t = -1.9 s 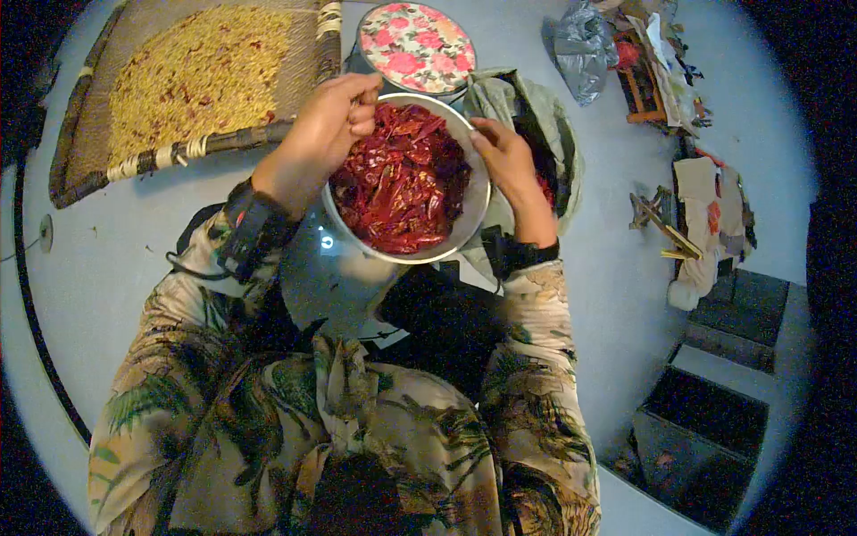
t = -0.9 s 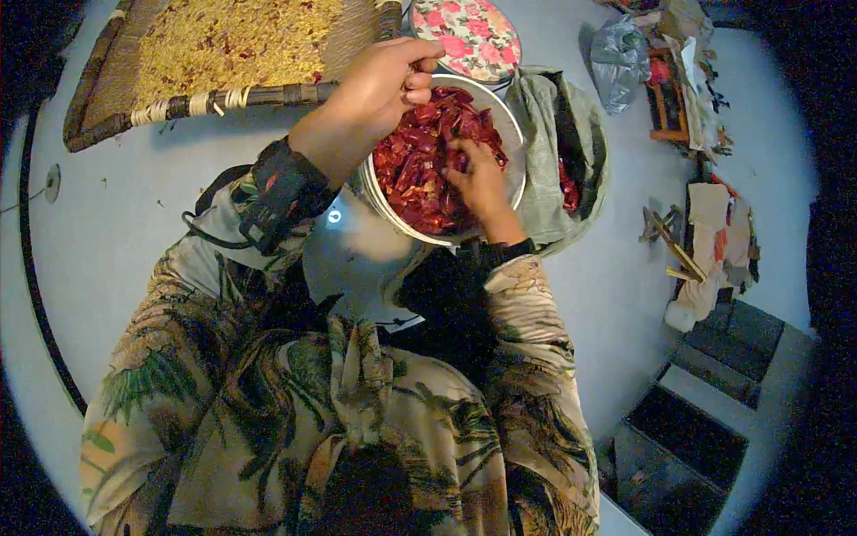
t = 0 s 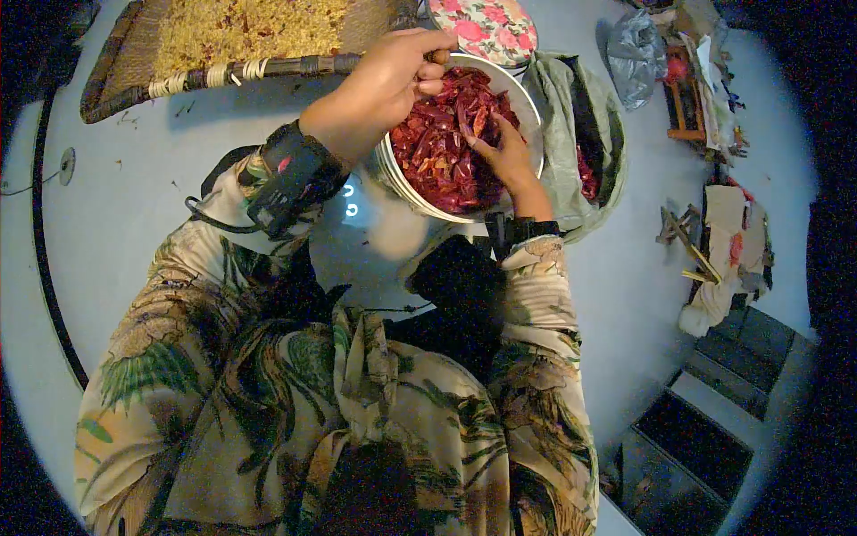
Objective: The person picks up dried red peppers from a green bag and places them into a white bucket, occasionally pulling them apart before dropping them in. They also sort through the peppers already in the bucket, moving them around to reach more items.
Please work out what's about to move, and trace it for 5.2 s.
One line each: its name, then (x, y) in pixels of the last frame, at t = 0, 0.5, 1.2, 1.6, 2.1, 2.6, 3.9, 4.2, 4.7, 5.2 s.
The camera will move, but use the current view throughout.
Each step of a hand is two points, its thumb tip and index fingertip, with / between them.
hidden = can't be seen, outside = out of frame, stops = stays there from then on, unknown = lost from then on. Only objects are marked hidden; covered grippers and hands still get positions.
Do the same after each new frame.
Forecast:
handful of dried red peppers: hidden hidden hidden hidden (467, 145) (514, 130) hidden hidden hidden hidden
left hand: (453, 50)/(458, 42) (446, 38)/(448, 45) (440, 75)/(461, 50) (457, 44)/(456, 51) (452, 47)/(458, 48) (443, 68)/(461, 46) (455, 39)/(448, 47) (444, 33)/(440, 42) (442, 28)/(442, 35) (505, 110)/(499, 111)
right hand: (473, 139)/(495, 115) (479, 139)/(499, 123) (430, 157)/(475, 118) (421, 158)/(469, 116) (438, 159)/(471, 123) (502, 138)/(509, 120) (590, 130)/(587, 130) (443, 120)/(447, 116) (424, 120)/(441, 126) (514, 118)/(504, 122)

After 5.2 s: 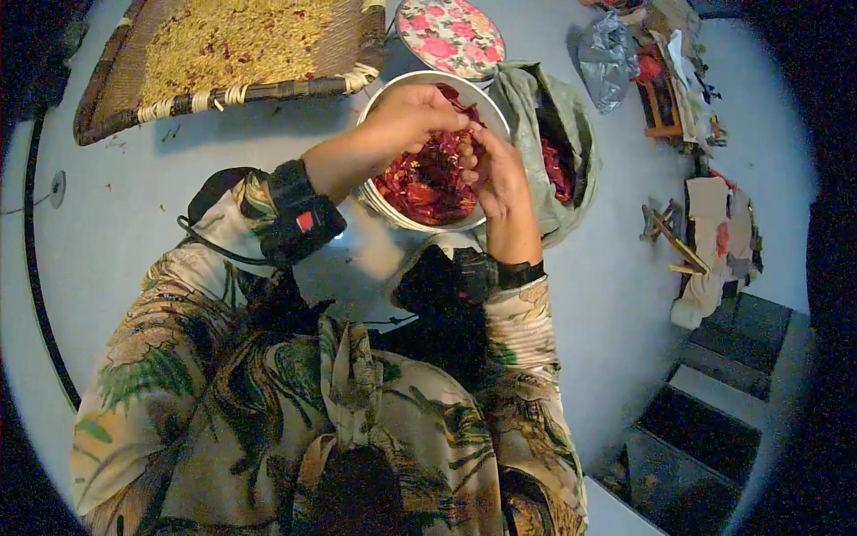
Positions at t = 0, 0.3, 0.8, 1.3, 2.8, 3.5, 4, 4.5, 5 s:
small dried red pepper piece: (470, 131) (472, 128) (469, 116) (475, 113) (467, 124) (461, 130) (452, 133) (441, 118) (447, 109)
left hand: (463, 119)/(458, 121) (471, 122)/(467, 126) (467, 104)/(463, 108) (465, 107)/(460, 104) (457, 125)/(450, 125) (452, 133)/(447, 130) (444, 135)/(433, 136) (440, 106)/(440, 111) (445, 99)/(445, 104)
right hand: (476, 127)/(467, 131) (480, 124)/(475, 137) (467, 125)/(472, 120) (481, 127)/(484, 121) (471, 139)/(474, 134) (471, 138)/(473, 133) (452, 142)/(456, 135) (453, 120)/(453, 123) (453, 121)/(460, 108)

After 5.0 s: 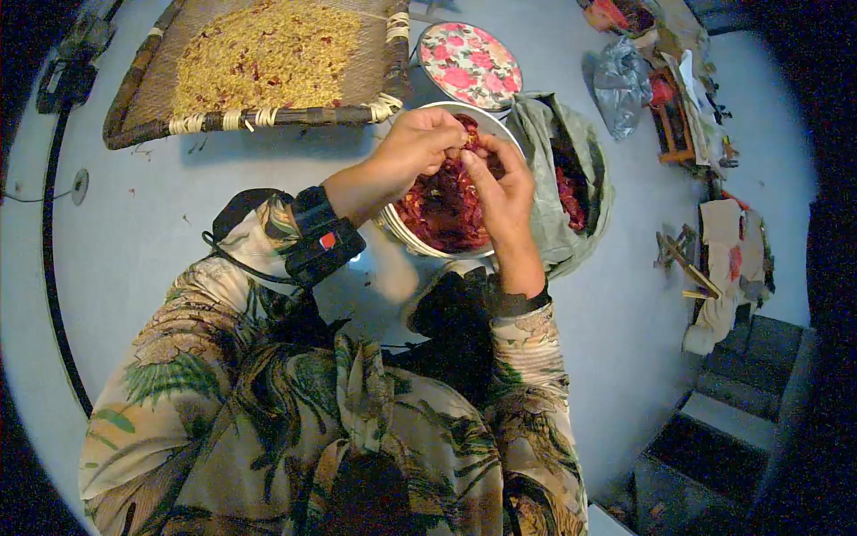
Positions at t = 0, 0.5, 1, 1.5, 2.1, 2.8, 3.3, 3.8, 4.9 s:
small dried red pepper piece: (466, 143) (472, 150) (474, 140) (471, 149) (499, 147) (508, 143) (506, 142) (522, 144) hidden
left hand: (464, 133)/(464, 138) (466, 143)/(459, 146) (461, 135)/(453, 140) (467, 146)/(464, 145) (436, 96)/(432, 99) (308, 22)/(338, 33) (270, 31)/(288, 33) (319, 51)/(320, 51) (358, 52)/(362, 59)
right hand: (471, 155)/(478, 142) (473, 160)/(483, 157) (475, 152)/(479, 148) (471, 161)/(478, 154) (498, 158)/(494, 161) (500, 149)/(497, 151) (500, 151)/(497, 156) (514, 151)/(513, 152) (454, 150)/(450, 139)

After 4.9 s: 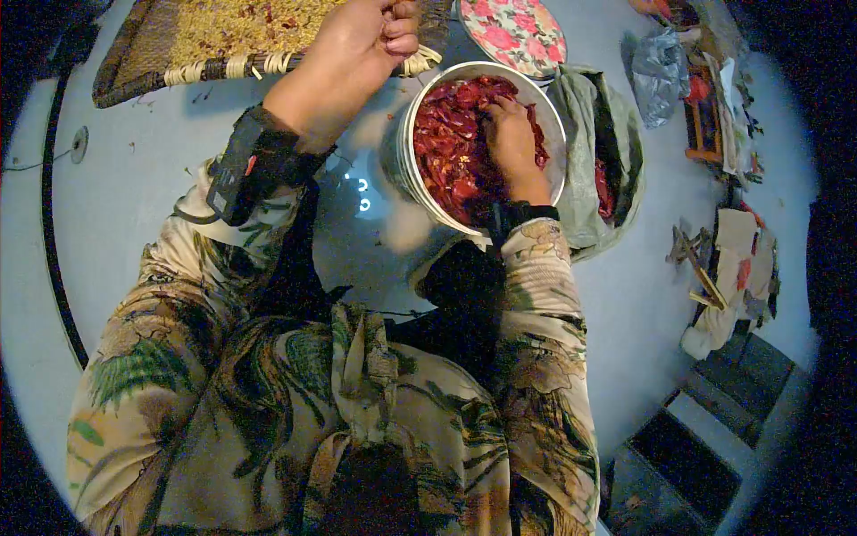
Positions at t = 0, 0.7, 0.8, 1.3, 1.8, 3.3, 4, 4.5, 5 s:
small dried red pepper piece: hidden (509, 124) (510, 124) (533, 113) (577, 128) (522, 110) hidden hidden hidden
left hand: outside outside/(433, 8) outside/(440, 9) (429, 10)/(446, 16) (432, 6)/(450, 16) (518, 95)/(518, 108) (495, 62)/(501, 75) (487, 50)/(497, 64) (483, 46)/(495, 59)
right hand: (491, 116)/(488, 104) (504, 129)/(506, 121) (505, 128)/(506, 122) (542, 117)/(529, 112) (587, 129)/(572, 120) (533, 114)/(532, 84) (640, 156)/(636, 151) (494, 126)/(492, 112) (500, 117)/(503, 113)

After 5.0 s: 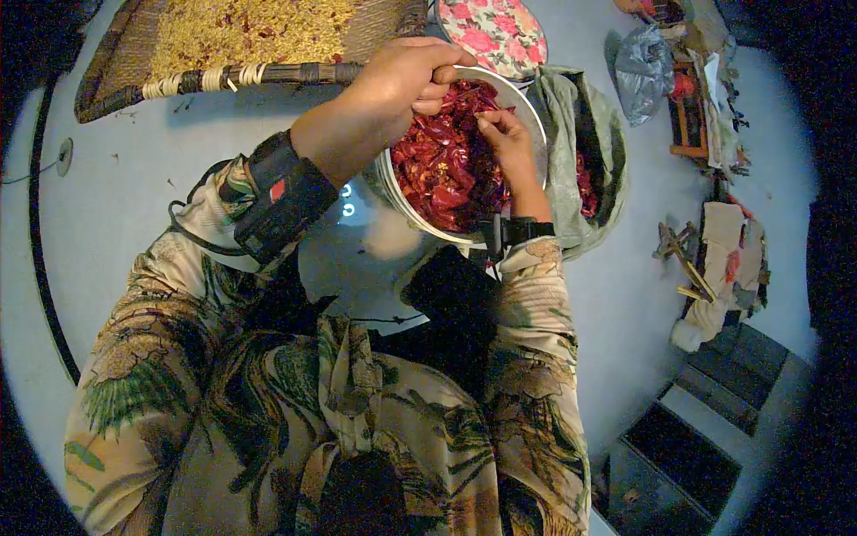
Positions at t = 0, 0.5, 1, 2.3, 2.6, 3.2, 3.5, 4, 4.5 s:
left hand: (457, 51)/(469, 63) (485, 85)/(485, 97) (489, 110)/(479, 114) (450, 27)/(456, 43) (442, 25)/(449, 42) (447, 27)/(455, 45) (451, 30)/(460, 48) stops
right hand: (478, 121)/(481, 117) (496, 122)/(496, 114) (496, 125)/(499, 115) (440, 118)/(457, 90) (419, 134)/(428, 98) (477, 184)/(473, 163) (497, 167)/(500, 153) (489, 170)/(501, 163) (474, 166)/(487, 152)

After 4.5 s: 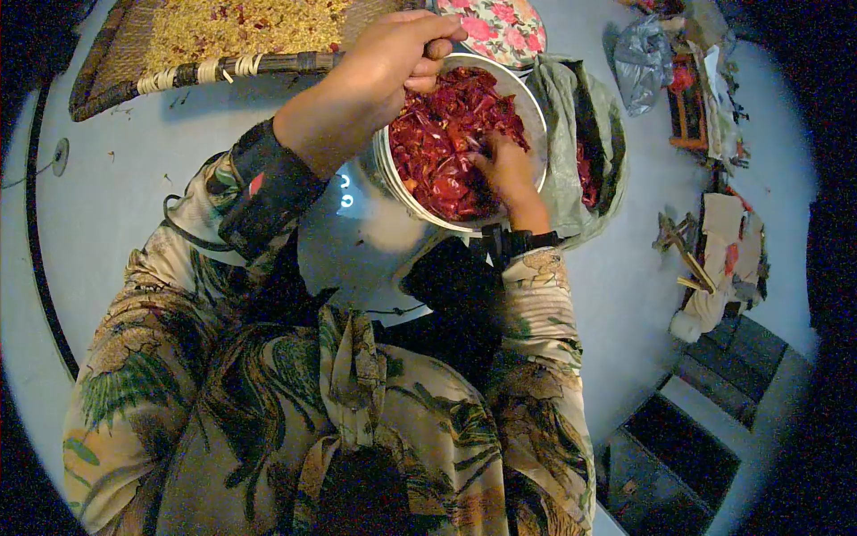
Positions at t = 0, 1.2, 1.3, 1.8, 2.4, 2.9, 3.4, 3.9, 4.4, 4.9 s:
bunch of dried red peppers: hidden hidden hidden hidden hidden hidden (495, 139) (542, 121) (541, 111) (605, 143)
left hand: (452, 22)/(459, 39) (471, 41)/(474, 56) (471, 49)/(471, 63) (477, 52)/(477, 65) (472, 44)/(472, 58) (475, 41)/(476, 58) (472, 42)/(468, 56) (481, 49)/(481, 63) (518, 120)/(505, 119) (514, 96)/(511, 110)
right hand: (474, 154)/(487, 140) (481, 122)/(478, 121) (481, 122)/(479, 124) (485, 125)/(489, 128) (411, 175)/(440, 112) (437, 153)/(437, 126) (483, 133)/(490, 118) (524, 136)/(527, 121) (532, 114)/(532, 103) (604, 138)/(602, 133)

